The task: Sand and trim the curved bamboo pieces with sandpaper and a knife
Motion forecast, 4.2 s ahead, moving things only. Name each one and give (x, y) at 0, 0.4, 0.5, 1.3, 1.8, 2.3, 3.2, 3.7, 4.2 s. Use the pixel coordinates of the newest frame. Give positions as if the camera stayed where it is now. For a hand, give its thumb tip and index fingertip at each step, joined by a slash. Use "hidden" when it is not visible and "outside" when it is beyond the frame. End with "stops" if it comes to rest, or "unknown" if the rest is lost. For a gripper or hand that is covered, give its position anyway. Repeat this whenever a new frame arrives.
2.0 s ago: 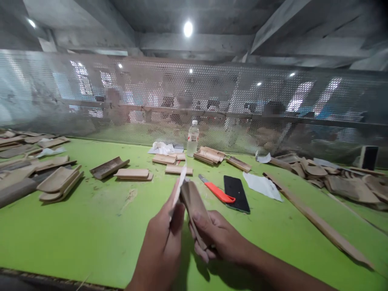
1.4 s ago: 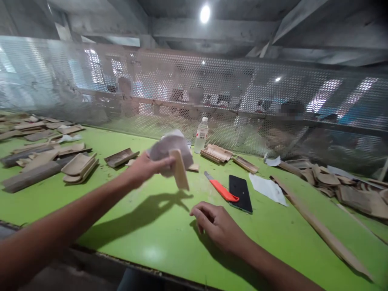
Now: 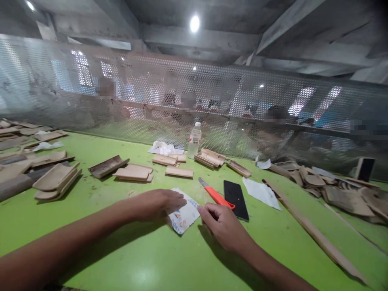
curved bamboo piece: (179, 172) (179, 172) (189, 174) (185, 207) (175, 206) (194, 194) (202, 196) (207, 198) (201, 198)
sandpaper sheet with printed white back: (183, 213) (179, 186) stops
orange-handled utility knife: (216, 195) (214, 195) (214, 192) (207, 194) (207, 198) (207, 203) (203, 191) (210, 194) (222, 181)
left hand: (171, 216)/(190, 204) (189, 167)/(184, 180) (191, 174)/(188, 174) (198, 200)/(193, 202) (193, 197)/(192, 197) (210, 202)/(204, 199) (207, 195)/(197, 189) (217, 195)/(207, 196) (208, 194)/(201, 194)
right hand: (198, 205)/(209, 223) (216, 185)/(216, 187) (213, 190)/(212, 188) (207, 201)/(202, 194) (200, 201)/(202, 205) (206, 208)/(209, 211) (203, 195)/(207, 199) (212, 194)/(213, 198) (223, 183)/(226, 190)

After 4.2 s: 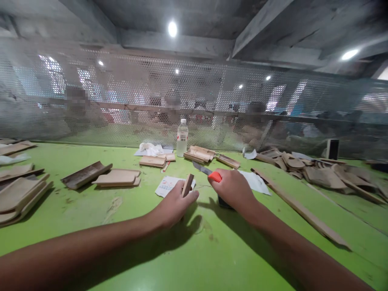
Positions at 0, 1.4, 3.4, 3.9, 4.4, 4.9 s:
orange-handled utility knife: (213, 175) (212, 178) (200, 196) (206, 181) (203, 192) (214, 176)
left hand: (200, 190)/(194, 192) (198, 197)/(196, 191) (205, 201)/(199, 197) (199, 187)/(196, 194) unknown
right hand: (215, 177)/(218, 184) (211, 181)/(216, 188) (201, 200)/(204, 204) (209, 185)/(209, 189) (206, 194)/(208, 200) (211, 177)/(214, 186)

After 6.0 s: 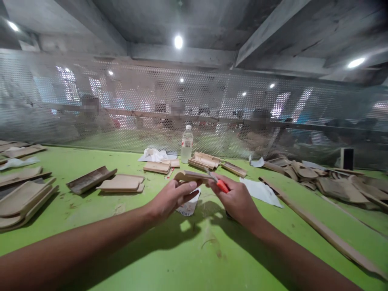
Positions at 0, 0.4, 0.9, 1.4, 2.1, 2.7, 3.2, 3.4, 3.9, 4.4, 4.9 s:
curved bamboo piece: (194, 178) (192, 193) (188, 192) (188, 186) (192, 194) (187, 193) (189, 190) (188, 189) (187, 189) (191, 195) (188, 195)
orange-handled utility knife: (221, 185) (215, 187) (210, 192) (205, 197) (223, 179) (211, 197) (207, 200) (207, 198) (206, 197) (221, 182) (214, 192)
left hand: (197, 184)/(199, 177) (202, 191)/(206, 192) (204, 203)/(196, 196) (206, 201)/(199, 196) (206, 196)/(195, 200) (204, 202)/(191, 197) (205, 203)/(192, 197) (205, 200)/(192, 197) (203, 196)/(190, 196) (205, 202)/(191, 203) (203, 200)/(192, 200)
right hand: (209, 182)/(207, 175) (205, 188)/(201, 177) (210, 194)/(213, 200) (204, 198)/(208, 202) (222, 179)/(222, 185) (208, 201)/(217, 209) (207, 203)/(213, 208) (209, 201)/(211, 203) (208, 196)/(210, 199) (222, 184)/(224, 191) (213, 194)/(219, 203)

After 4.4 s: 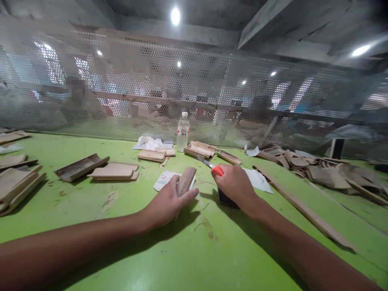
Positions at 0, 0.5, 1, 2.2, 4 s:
orange-handled utility knife: (216, 170) (208, 179) (202, 187) (205, 176) (206, 175)
left hand: (199, 189)/(185, 190) (197, 187)/(186, 187) (199, 189)/(194, 189) (191, 186)/(191, 189) (197, 182)/(187, 205)
right hand: (216, 171)/(218, 179) (207, 182)/(213, 190) (203, 187)/(204, 190) (202, 180)/(207, 185) (205, 177)/(209, 183)

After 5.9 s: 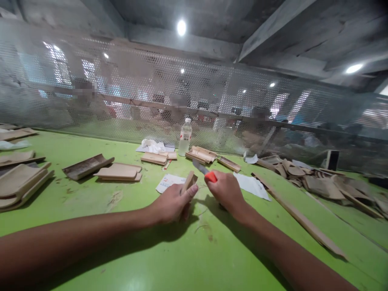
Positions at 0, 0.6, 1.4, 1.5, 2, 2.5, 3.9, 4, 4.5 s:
curved bamboo piece: hidden (178, 201) (188, 186) (188, 185) (188, 184) (184, 192) (182, 194) (182, 195) (183, 189)
orange-handled utility knife: (210, 175) (207, 185) (203, 191) (203, 191) (204, 189) (203, 187) (205, 189) (206, 189) (210, 183)
right hand: (204, 177)/(208, 186) (203, 187)/(212, 194) (201, 194)/(206, 197) (202, 194)/(206, 196) (201, 190)/(205, 193) (200, 188)/(204, 195) (203, 192)/(210, 200) (204, 192)/(212, 200) (209, 187)/(215, 195)

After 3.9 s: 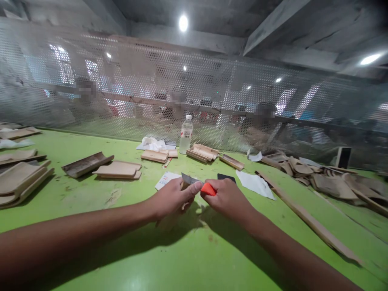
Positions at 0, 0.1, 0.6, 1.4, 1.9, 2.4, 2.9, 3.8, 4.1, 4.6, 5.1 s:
curved bamboo piece: (181, 194) (181, 195) (183, 188) (182, 193) (182, 187) (183, 193) (184, 190) (181, 186) (184, 179) (188, 167) (189, 188)
orange-handled utility knife: (206, 188) (207, 188) (211, 183) (206, 189) (208, 183) (209, 190) (211, 182) (210, 183) (206, 187) (218, 173) (209, 180)
left hand: (204, 185)/(189, 205) (204, 185)/(189, 206) (201, 176)/(195, 197) (205, 186)/(188, 206) (202, 177)/(195, 199) (208, 189)/(188, 208) (204, 188)/(191, 201) (197, 173)/(195, 193) (180, 155)/(186, 161) (177, 148)/(190, 160) (199, 209)/(196, 191)
right hand: (204, 192)/(212, 200) (205, 191)/(214, 199) (210, 186)/(216, 195) (204, 190)/(209, 196) (209, 186)/(213, 194) (204, 194)/(215, 200) (209, 185)/(217, 193) (204, 185)/(214, 196) (193, 190)/(204, 197) (211, 173)/(206, 166) (202, 182)/(199, 172)

